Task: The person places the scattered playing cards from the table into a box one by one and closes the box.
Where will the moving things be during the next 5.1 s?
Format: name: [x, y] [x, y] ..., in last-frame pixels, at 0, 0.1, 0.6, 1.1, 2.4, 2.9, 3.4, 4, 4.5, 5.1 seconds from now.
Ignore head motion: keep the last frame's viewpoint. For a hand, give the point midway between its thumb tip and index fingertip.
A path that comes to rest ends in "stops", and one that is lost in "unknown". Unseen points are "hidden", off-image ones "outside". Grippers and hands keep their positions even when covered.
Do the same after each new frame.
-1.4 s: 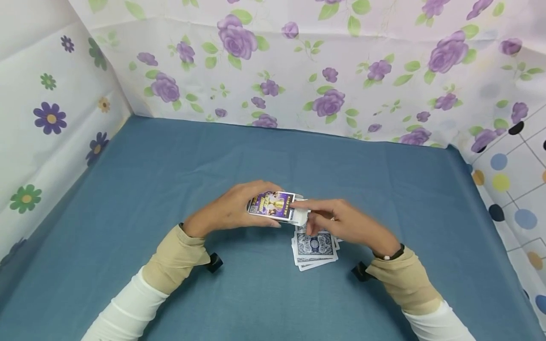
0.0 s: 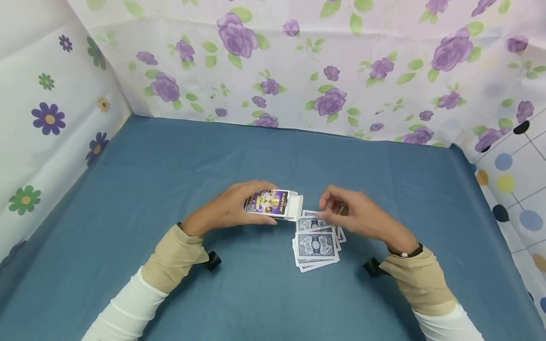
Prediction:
purple playing card box: [268, 203] [268, 202] [267, 204] [267, 204] [282, 153] [284, 158] [283, 156] [286, 158] stops
blue-backed playing card: [316, 244] [316, 244] [316, 244] [323, 230] [337, 155] [330, 164] [326, 164] [318, 161] [314, 161] [313, 163]
left hand: [273, 205] [272, 205] [273, 206] [272, 207] [286, 158] [289, 161] stops
right hand: [316, 212] [318, 223] [323, 238] [327, 229] [336, 157] [330, 168] [325, 168] [319, 161] [324, 152] [315, 155]

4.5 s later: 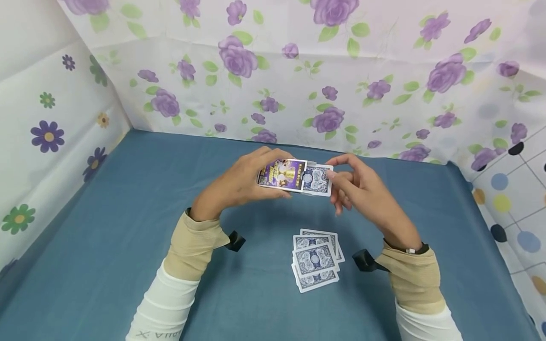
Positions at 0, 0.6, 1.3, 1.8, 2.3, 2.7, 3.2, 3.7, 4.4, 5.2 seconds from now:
purple playing card box: [282, 174] [285, 177] [290, 183] [291, 182] [285, 180] [284, 179] [285, 179] [283, 178] [284, 179] [289, 183]
blue-backed playing card: [314, 260] [314, 260] [314, 260] [314, 260] [314, 260] [314, 260] [314, 260] [313, 258] [326, 231] [344, 195]
right hand: [322, 170] [314, 173] [307, 178] [304, 178] [310, 174] [318, 168] [319, 209] [315, 249] [326, 231] [344, 196]

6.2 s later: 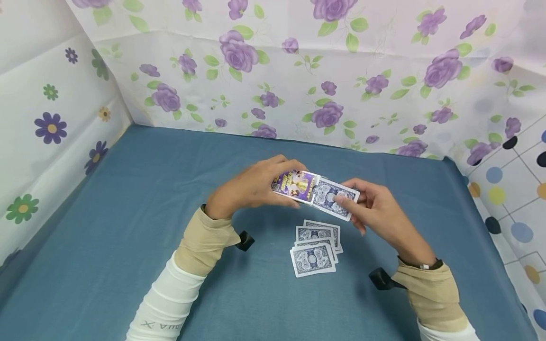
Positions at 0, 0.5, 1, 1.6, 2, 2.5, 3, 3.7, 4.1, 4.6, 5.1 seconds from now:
purple playing card box: [296, 186] [302, 189] [301, 189] [303, 190] [304, 192] [305, 193] [301, 190] [297, 186] stops
blue-backed playing card: [312, 260] [312, 260] [312, 260] [312, 260] [312, 260] [312, 260] [312, 260] [313, 258] [314, 258] [320, 241] [341, 210]
left hand: [299, 189] [305, 194] [305, 193] [306, 195] [307, 197] [308, 198] [304, 194] [299, 191] stops
right hand: [332, 195] [330, 191] [331, 185] [326, 187] [321, 190] [319, 191] [332, 184] [315, 248] [318, 251] [319, 246] [334, 212]

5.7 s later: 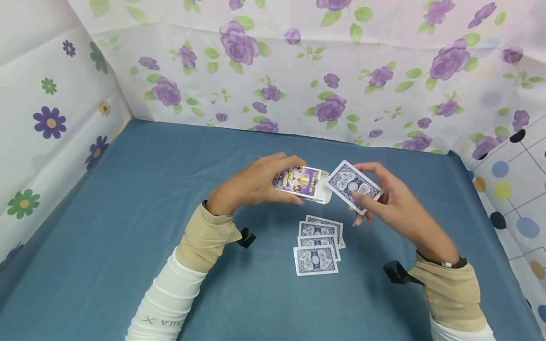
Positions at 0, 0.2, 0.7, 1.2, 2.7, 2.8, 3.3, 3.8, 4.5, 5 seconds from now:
purple playing card box: [297, 181] [297, 181] [300, 184] [300, 184] [302, 188] [302, 188] [308, 192] [308, 193] [302, 187] [302, 185]
blue-backed playing card: [354, 188] [347, 195] [344, 199] [340, 198] [330, 195] [329, 196] [331, 198] hidden hidden hidden
left hand: [300, 186] [301, 186] [302, 188] [302, 188] [305, 191] [306, 192] [309, 196] [311, 197] [305, 191] [305, 190]
right hand: [347, 181] [341, 188] [339, 191] [337, 192] [333, 184] [331, 185] [322, 190] [321, 188] [336, 180] [333, 187]

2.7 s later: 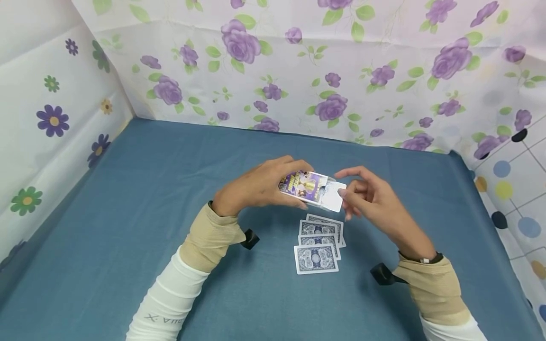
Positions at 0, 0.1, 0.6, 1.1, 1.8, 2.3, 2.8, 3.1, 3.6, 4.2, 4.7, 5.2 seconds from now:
blue-backed playing card: [317, 259] [317, 259] [317, 259] [317, 259] [317, 259] [317, 259] [317, 259] [316, 261] [319, 257] [344, 232] [366, 201] [357, 185]
right hand: [334, 183] [332, 184] [322, 189] [321, 187] [337, 178] [334, 186] [316, 237] [318, 252] [323, 250] [350, 231] [369, 201] [356, 178]

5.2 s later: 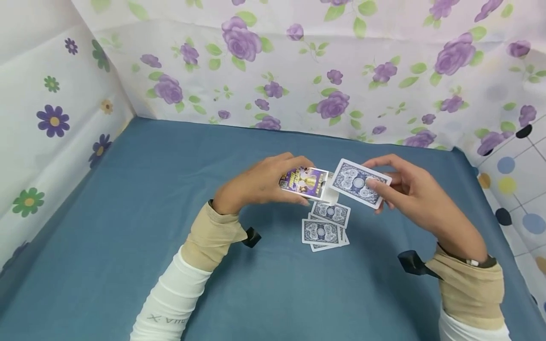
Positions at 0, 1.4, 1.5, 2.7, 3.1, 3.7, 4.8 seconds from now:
blue-backed playing card: [361, 184] [343, 194] [341, 194] hidden hidden hidden hidden
right hand: [359, 176] [339, 182] [337, 182] [324, 187] [326, 184] [338, 180] [338, 212]

